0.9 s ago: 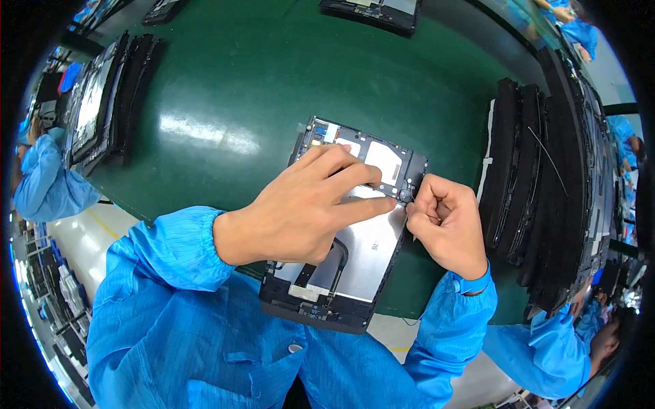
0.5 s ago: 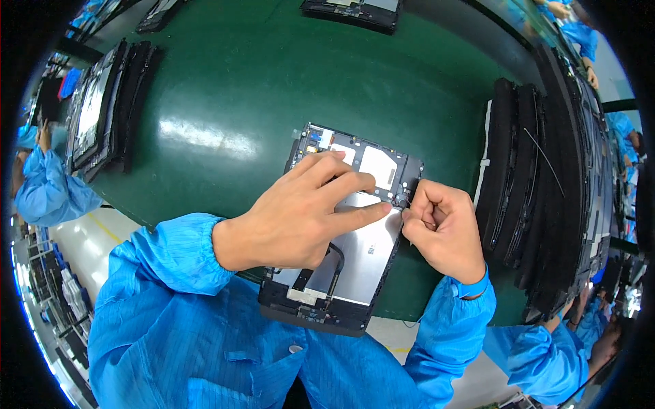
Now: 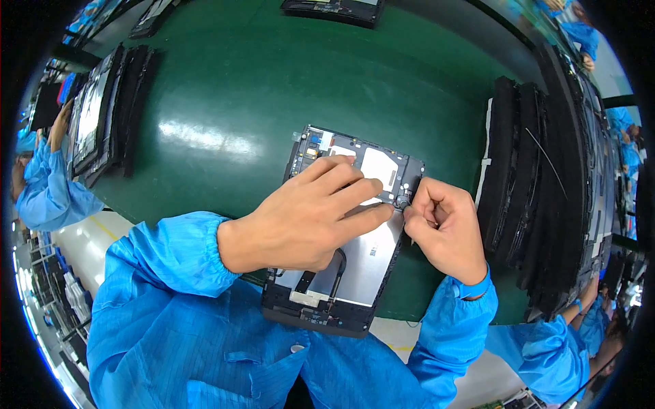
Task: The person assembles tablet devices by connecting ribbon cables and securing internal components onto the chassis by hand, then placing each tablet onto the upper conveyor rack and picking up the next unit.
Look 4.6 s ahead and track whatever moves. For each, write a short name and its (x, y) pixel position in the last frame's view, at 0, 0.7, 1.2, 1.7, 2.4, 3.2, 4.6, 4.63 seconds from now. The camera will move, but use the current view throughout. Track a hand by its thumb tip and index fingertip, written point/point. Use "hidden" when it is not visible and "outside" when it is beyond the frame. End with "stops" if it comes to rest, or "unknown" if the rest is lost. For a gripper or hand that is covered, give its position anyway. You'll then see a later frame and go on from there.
open tablet chassis with ribbon cables: (343, 232) (345, 231) (345, 229) (346, 230) (321, 234) (325, 230) stops
left hand: (332, 230)/(386, 211) (346, 230)/(382, 208) (340, 234)/(384, 209) (342, 237)/(381, 213) (248, 213)/(270, 200) (264, 274)/(272, 262) (273, 235)/(283, 227) (273, 235)/(283, 227)
right hand: (405, 219)/(423, 224) (390, 181)/(394, 171) (401, 206)/(412, 152) (402, 209)/(412, 155) (388, 216)/(382, 175) (319, 256)/(311, 246) (338, 208)/(324, 191) (338, 208)/(324, 191)

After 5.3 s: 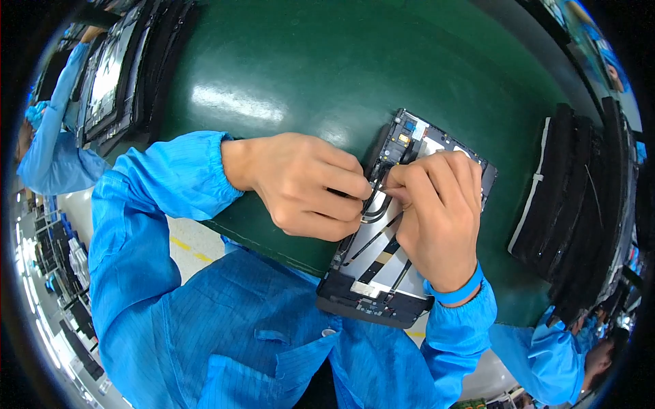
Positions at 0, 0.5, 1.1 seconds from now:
left hand: (337, 223)/(346, 213) (344, 204)/(355, 194) (351, 190)/(363, 183)
right hand: (406, 197)/(399, 182) (402, 179)/(402, 172) (421, 152)/(419, 145)

